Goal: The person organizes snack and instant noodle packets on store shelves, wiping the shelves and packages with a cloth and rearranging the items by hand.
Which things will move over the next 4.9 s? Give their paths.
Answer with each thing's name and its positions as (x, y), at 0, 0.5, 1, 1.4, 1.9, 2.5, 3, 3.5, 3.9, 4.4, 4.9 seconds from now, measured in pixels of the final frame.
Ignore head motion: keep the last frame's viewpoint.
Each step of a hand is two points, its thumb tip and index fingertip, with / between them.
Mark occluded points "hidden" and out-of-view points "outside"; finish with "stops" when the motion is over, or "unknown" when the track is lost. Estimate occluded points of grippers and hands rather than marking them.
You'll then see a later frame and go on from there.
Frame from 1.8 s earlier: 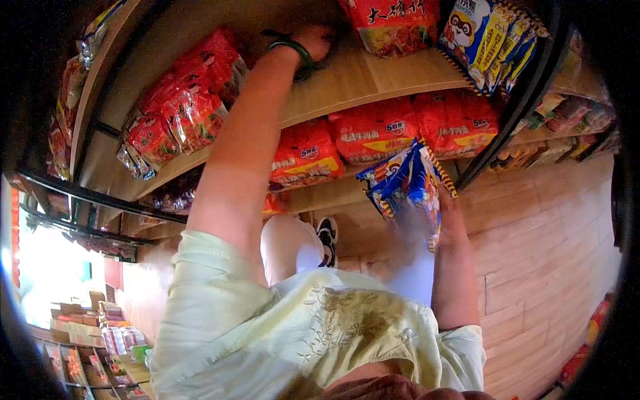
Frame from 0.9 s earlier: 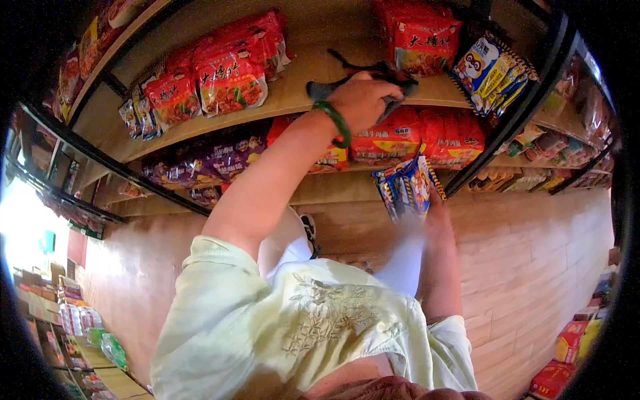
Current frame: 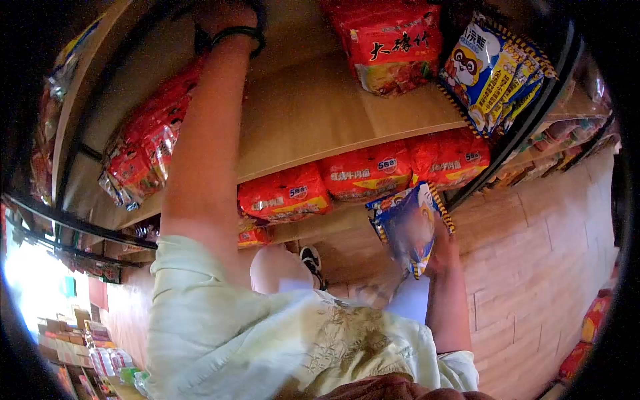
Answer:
dark grey cleaning cloth: (203, 36) (296, 53) (230, 15) (216, 29) (281, 45) (348, 106) (402, 107) (282, 171) (324, 261) (337, 255) (342, 251)
bunch of blue raccoon snack packets: (410, 225) (413, 228) (410, 230) (409, 228) (401, 226) (406, 232) (402, 236) (398, 239) (374, 248) (258, 113) (269, 75)
left hand: outside (274, 51)/(275, 32) (197, 39)/(183, 24) (197, 9)/(182, 0) (304, 43)/(305, 21) (321, 132)/(321, 118) (417, 132)/(426, 115) (254, 198)/(264, 172) (312, 248)/(325, 235) (331, 248)/(343, 235) (332, 253)/(341, 244)
right hand: (434, 215)/(423, 211) (435, 218)/(424, 215) (434, 219)/(424, 216) (432, 214)/(420, 212) (428, 213)/(415, 213) (431, 225)/(422, 219) (425, 225)/(417, 219) (424, 229)/(416, 222) (414, 230)/(392, 228) (247, 63)/(263, 77) (262, 43)/(277, 37)

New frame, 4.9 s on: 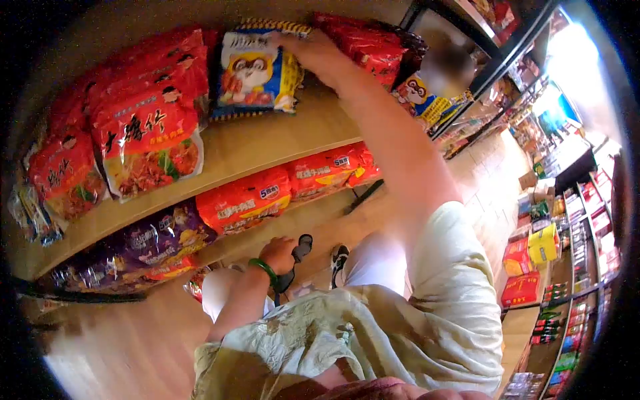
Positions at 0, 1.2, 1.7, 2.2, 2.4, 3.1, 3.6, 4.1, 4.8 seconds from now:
bunch of blue raccoon snack packets: (257, 72) (272, 69) (279, 62) (277, 59) (279, 55) (287, 52) (288, 55) (307, 54) (314, 51)
left hand: (290, 256)/(295, 246) (287, 264)/(292, 256) (288, 267)/(291, 257) (285, 266)/(290, 258) (288, 268)/(289, 259) (285, 268)/(288, 261) (285, 270)/(290, 261) (287, 276)/(290, 263) (285, 276)/(287, 262)
right hand: (270, 38)/(273, 36) (276, 100)/(323, 47) (279, 90)/(318, 48) (275, 86)/(316, 39) (279, 84)/(317, 40) (260, 107)/(252, 86) (227, 107)/(225, 85) (229, 77)/(238, 63) (238, 65)/(244, 61)

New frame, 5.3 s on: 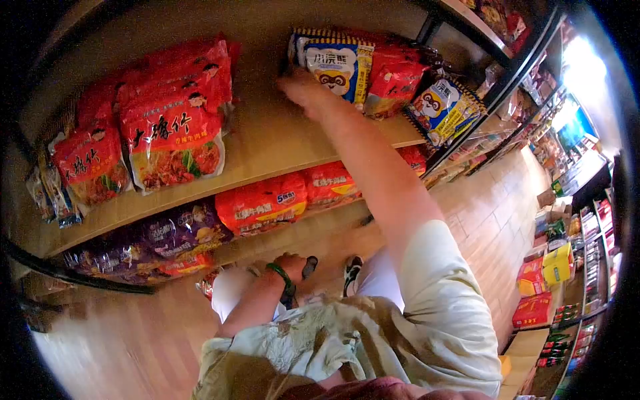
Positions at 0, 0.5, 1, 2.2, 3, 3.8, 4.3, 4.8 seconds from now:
dark grey cleaning cloth: (309, 267) (307, 269) (307, 270) (303, 276) (302, 280) (384, 224) (384, 241) (433, 223)
bunch of blue raccoon snack packets: (335, 68) (331, 71) (324, 71) (324, 42) stops
bunch of blue and yellow raccoon snack packets: (445, 108) (445, 108) (445, 108) (442, 106) (473, 184) (395, 241) (435, 237) (416, 238)
left hand: (297, 276)/(298, 268) (296, 279)/(299, 268) (295, 278)/(297, 270) (291, 279)/(294, 273) (299, 275)/(303, 265) (378, 222)/(386, 188) (369, 232)/(383, 221) (410, 228)/(435, 211)
right hand: (273, 81)/(283, 68) (305, 124)/(305, 112) (330, 113)/(330, 96) (429, 110)/(465, 120) (492, 209)/(468, 172) (405, 260)/(401, 215) (454, 251)/(445, 221) (417, 250)/(429, 212)

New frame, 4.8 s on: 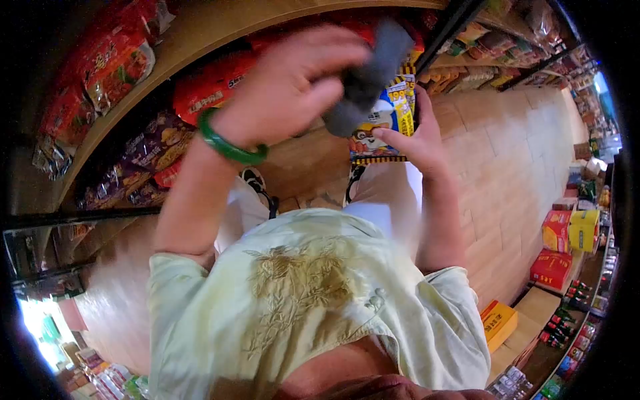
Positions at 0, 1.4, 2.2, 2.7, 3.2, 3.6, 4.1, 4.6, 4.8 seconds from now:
dark grey cleaning cloth: (368, 78) (272, 160) (284, 155) (280, 158) (279, 161) (281, 162) (284, 164) stops
bunch of blue and yellow raccoon snack packets: (385, 118) outside outside outside outside stops
left hand: (329, 85)/(367, 59) (265, 146)/(267, 136) (270, 158)/(282, 150) (272, 159)/(279, 151) (270, 161)/(278, 152) (270, 160)/(279, 153) stops
right hand: (379, 131)/(406, 87) outside outside (260, 7)/outside outside outside outside outside outside

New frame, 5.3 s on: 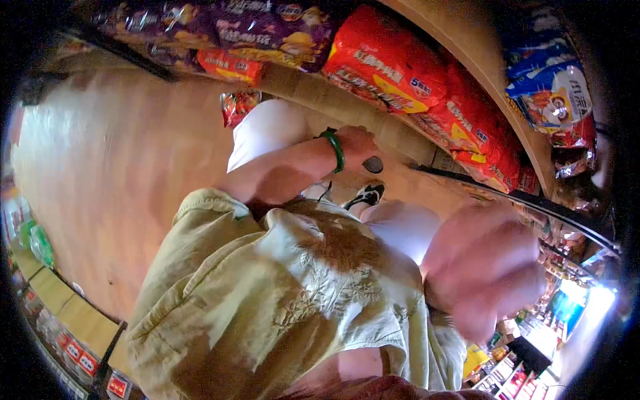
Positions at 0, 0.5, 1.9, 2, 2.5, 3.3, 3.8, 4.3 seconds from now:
dark grey cleaning cloth: (371, 164) (374, 157) (336, 148) (341, 147) (292, 134) (156, 133) (138, 151) (146, 143)
left hand: (359, 157)/(367, 156) (362, 148)/(371, 146) (339, 109)/(333, 95) (358, 123)/(347, 103) (246, 122)/(244, 105) (121, 124)/(130, 105) (112, 155)/(123, 134) (121, 145)/(136, 125)
right hand: (428, 279)/(421, 276) outside (367, 113)/(361, 109) (359, 112)/(354, 105) (310, 118)/(298, 104) (270, 114)/(270, 119) (262, 113)/(267, 113) (264, 116)/(264, 118)

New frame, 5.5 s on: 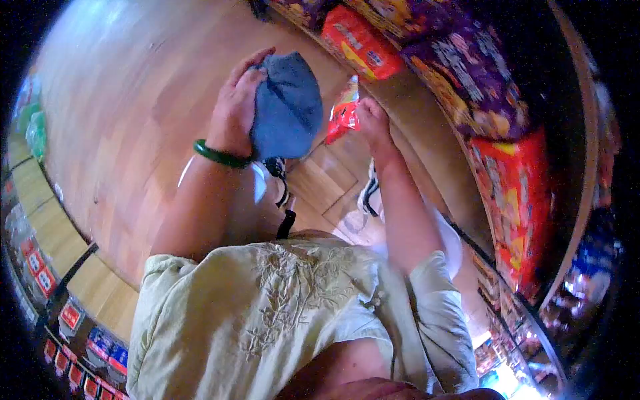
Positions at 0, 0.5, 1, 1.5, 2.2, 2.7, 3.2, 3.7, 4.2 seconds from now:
dark grey cleaning cloth: (286, 106) (279, 196) (343, 234) (332, 213) (374, 198) (439, 224) (344, 222) (424, 239) (302, 161)
red instant noodle packet: (344, 110) (373, 187) (407, 184) (432, 169) (465, 172) (446, 176) (439, 155) (392, 196) (424, 201)
left hand: (260, 72)/(275, 58) (296, 152)/(314, 150) (372, 202)/(375, 171) (341, 196)/(355, 161) (370, 215)/(384, 200) (461, 230)/(475, 178) (360, 194)/(373, 174) (435, 225)/(458, 214) (303, 142)/(311, 116)
right hand: (357, 107)/(356, 109) (436, 163)/(431, 157) (478, 200)/(457, 183) (465, 198)/(454, 165) (496, 199)/(483, 172) (491, 201)/(478, 166) (474, 183)/(463, 151) (412, 183)/(405, 155) (475, 213)/(460, 183)

